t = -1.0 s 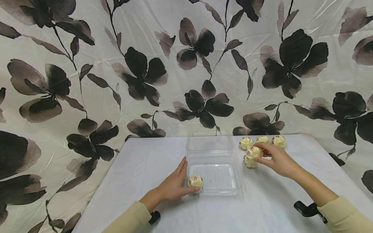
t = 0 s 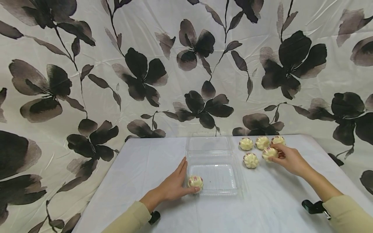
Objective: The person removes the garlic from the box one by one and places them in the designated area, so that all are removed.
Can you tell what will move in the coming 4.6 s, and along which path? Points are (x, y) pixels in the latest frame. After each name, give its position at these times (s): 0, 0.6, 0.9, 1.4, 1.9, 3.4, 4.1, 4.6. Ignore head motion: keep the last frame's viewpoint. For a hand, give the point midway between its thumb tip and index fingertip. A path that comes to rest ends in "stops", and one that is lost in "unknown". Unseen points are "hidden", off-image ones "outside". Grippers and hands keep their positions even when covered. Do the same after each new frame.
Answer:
right hand: (262, 152) (262, 154) (261, 157) (261, 157) (263, 157) (251, 156) (232, 163) (220, 171)

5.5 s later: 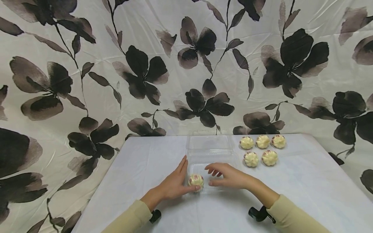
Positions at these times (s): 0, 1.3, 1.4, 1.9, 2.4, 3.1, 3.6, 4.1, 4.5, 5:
cream garlic bulb with purple marks: (196, 182) (196, 178) (196, 178) (196, 177) (197, 176) (208, 165) (215, 162) (226, 161) (236, 159) (253, 155)
right hand: (201, 175) (191, 178) (191, 178) (189, 179) (190, 178) (199, 164) (206, 161) (217, 159) (226, 158) (243, 152)

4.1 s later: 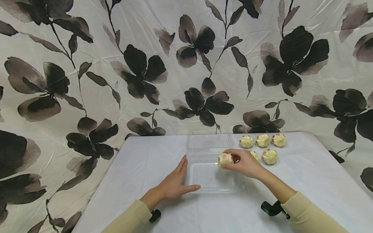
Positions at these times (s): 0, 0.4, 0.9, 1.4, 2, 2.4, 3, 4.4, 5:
cream garlic bulb with purple marks: (226, 160) (235, 158) (252, 154) (269, 151) (283, 148) (289, 147) (289, 150) (285, 152) (285, 151)
right hand: (216, 159) (226, 157) (243, 151) (259, 148) (274, 146) (279, 145) (281, 147) stops

